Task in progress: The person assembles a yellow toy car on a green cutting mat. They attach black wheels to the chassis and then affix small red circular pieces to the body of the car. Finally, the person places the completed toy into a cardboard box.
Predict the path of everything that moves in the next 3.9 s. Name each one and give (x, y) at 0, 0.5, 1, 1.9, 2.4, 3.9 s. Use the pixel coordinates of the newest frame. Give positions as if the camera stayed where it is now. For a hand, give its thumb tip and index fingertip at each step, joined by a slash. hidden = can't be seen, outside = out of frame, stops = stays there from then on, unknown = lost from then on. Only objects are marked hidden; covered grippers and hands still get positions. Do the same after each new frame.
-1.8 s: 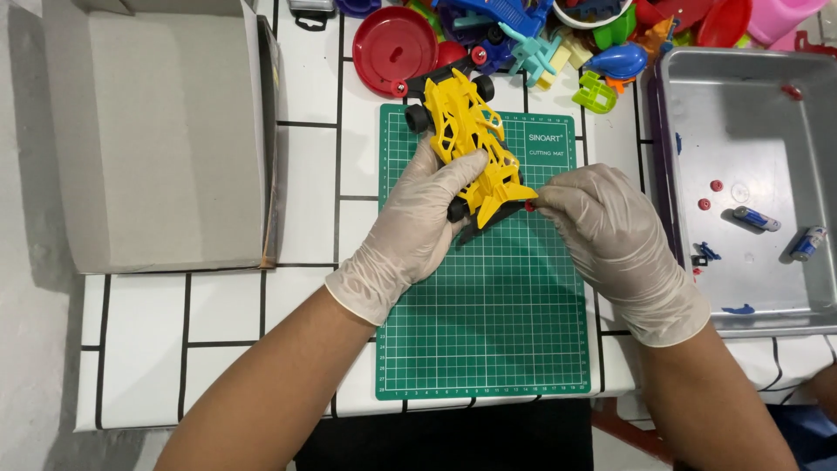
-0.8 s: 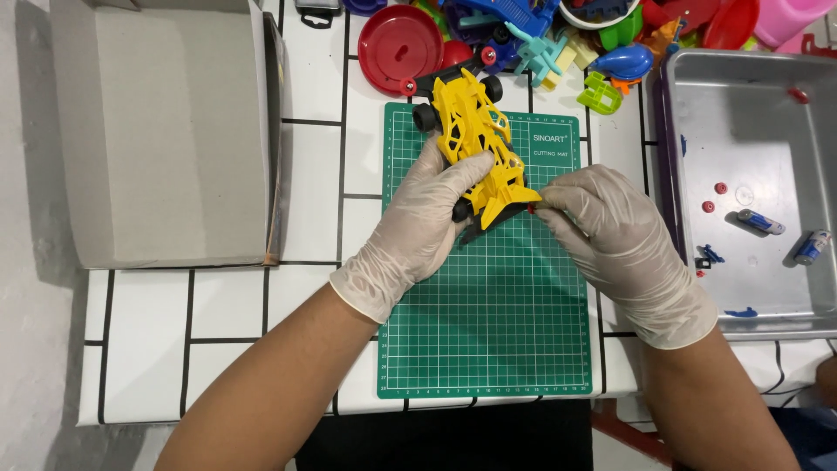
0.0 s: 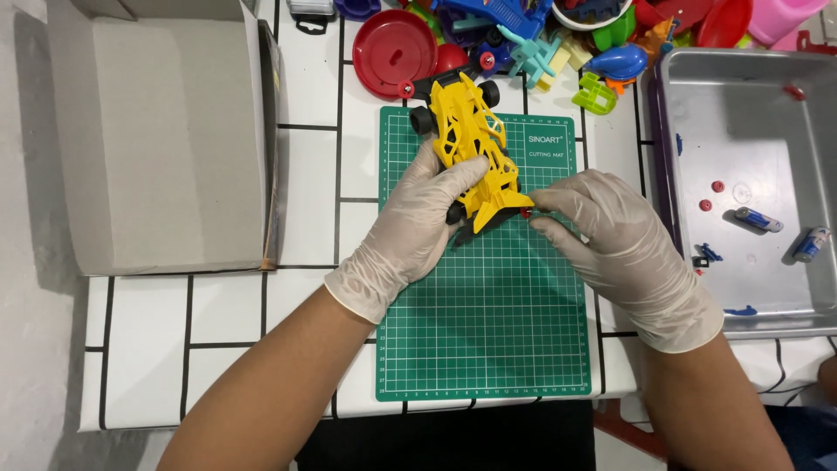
left hand: (488, 153)/(480, 125) (482, 163)/(484, 133) (480, 160)/(480, 128) (487, 156)/(478, 124) (489, 156)/(482, 123) (474, 164)/(478, 145)
right hand: (533, 216)/(531, 202) (537, 218)/(538, 204) (537, 210)/(542, 201) (534, 212)/(535, 210) (536, 210)/(535, 209) (617, 173)/(608, 193)

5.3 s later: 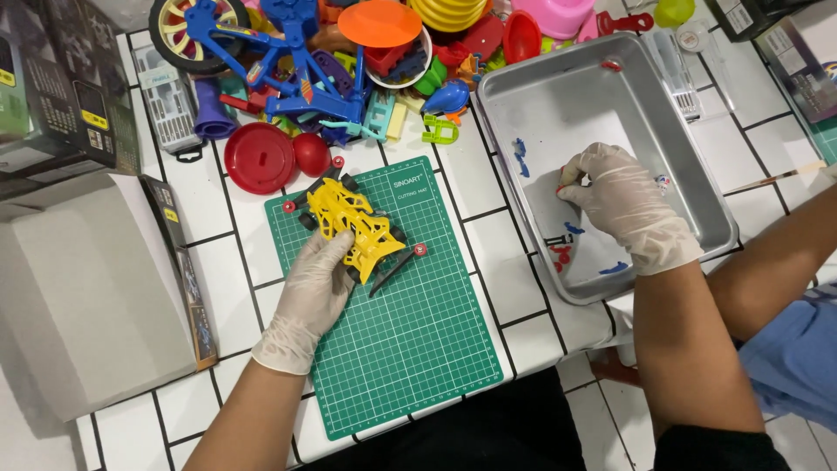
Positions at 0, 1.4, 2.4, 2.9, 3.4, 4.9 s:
yellow toy car: (353, 226) (333, 214) (333, 217) (324, 214) (323, 214) (375, 255)
small red round roller: (561, 190) (383, 275) (383, 272) (374, 268) (371, 269) (339, 330)
left hand: (347, 230)/(350, 214) (352, 235)/(337, 205) (353, 238)/(335, 205) (340, 232)/(327, 204) (339, 232)/(326, 206) (356, 262)/(382, 238)
right hand: (563, 191)/(562, 177) (381, 283)/(377, 264) (384, 275)/(384, 259) (379, 283)/(392, 272) (379, 285)/(389, 271) (434, 267)/(423, 253)

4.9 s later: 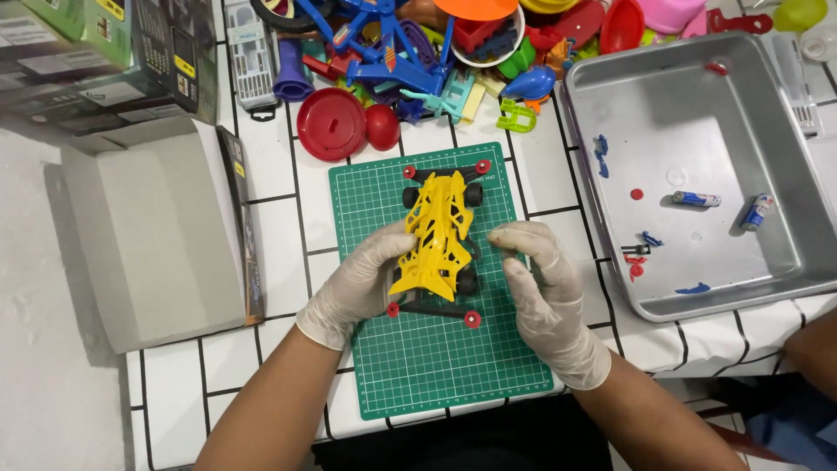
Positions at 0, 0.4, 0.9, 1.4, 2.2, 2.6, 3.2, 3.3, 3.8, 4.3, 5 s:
yellow toy car: (438, 238) (438, 227) (445, 232) (450, 230) (446, 228) (450, 232) (440, 228) (442, 230) (443, 230) (451, 241) (455, 252)
small red round roller: (392, 310) (406, 300) (414, 304) (414, 296) (413, 294) (415, 297) (410, 297) (409, 298) (411, 299) (410, 306) (415, 312)
left hand: (419, 242)/(446, 221) (423, 228)/(443, 210) (440, 240)/(453, 216) (443, 242)/(444, 210) (448, 249)/(440, 206) (452, 256)/(446, 212) (442, 250)/(435, 206) (446, 251)/(437, 206) (446, 251)/(439, 208) (452, 258)/(448, 217) (461, 271)/(458, 225)
right hand: (506, 257)/(494, 240) (509, 244)/(495, 233) (487, 243)/(487, 213) (469, 250)/(481, 213) (467, 253)/(473, 222) (469, 247)/(473, 221) (487, 178)/(496, 135) (484, 179)/(488, 137) (487, 175)/(491, 167) (476, 193)/(484, 138) (459, 210)/(453, 178)

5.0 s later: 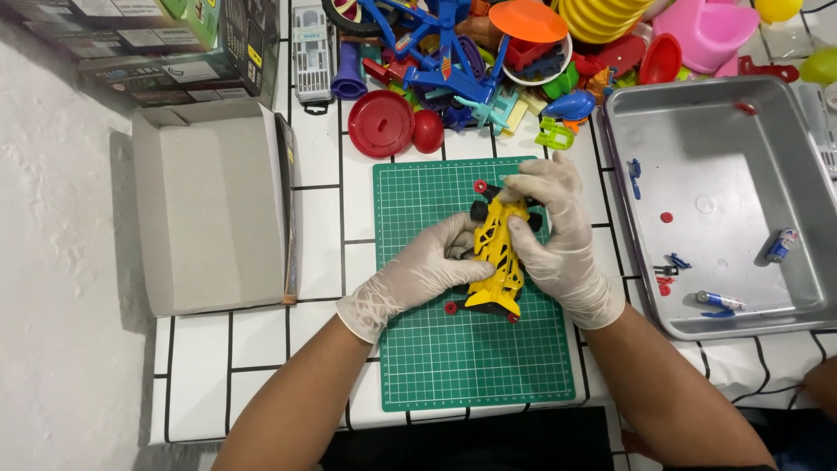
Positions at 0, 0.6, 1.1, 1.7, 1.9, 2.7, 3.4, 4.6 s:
yellow toy car: (498, 251) (434, 177) (431, 177) (419, 173) (416, 171) (425, 180) (425, 178) (443, 183)
small red round roller: (451, 307) (429, 252) (432, 252) (434, 245) (433, 245) (443, 252) (443, 251) (443, 260)
left hand: (502, 270)/(500, 228) (436, 191)/(423, 163) (436, 190)/(419, 164) (425, 184)/(402, 157) (423, 184)/(400, 158) (435, 192)/(400, 161) (437, 191)/(400, 156) (448, 198)/(424, 165)
right hand: (508, 211)/(508, 180) (529, 218)/(510, 202) (508, 241)/(493, 224) (465, 270)/(451, 258) (468, 264)/(456, 250) (443, 256)/(437, 243) (439, 259)/(437, 242) (503, 227)/(497, 205)

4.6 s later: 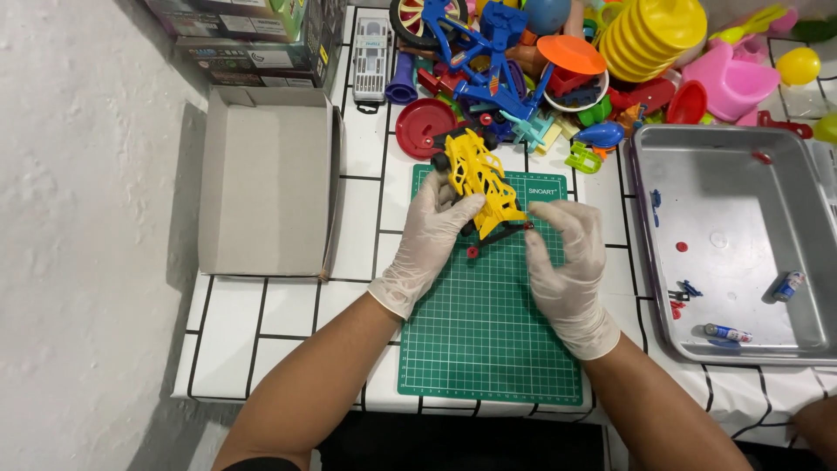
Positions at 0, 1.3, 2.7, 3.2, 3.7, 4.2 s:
yellow toy car: (481, 182) (293, 182) (274, 161) (270, 180) (270, 217) (270, 217)
small red round roller: (472, 253) (263, 252) hidden hidden (244, 263) (244, 263)
left hand: (487, 193)/(465, 164) (293, 189)/(283, 168) (272, 176)/(256, 161) (270, 190)/(243, 169) (210, 202)/(190, 185) (213, 225)/(219, 215)
right hand: (536, 224)/(533, 202) (319, 224)/(320, 181) (300, 191)/(281, 169) (319, 219)/(343, 203) (302, 230)/(329, 214) (314, 241)/(332, 217)

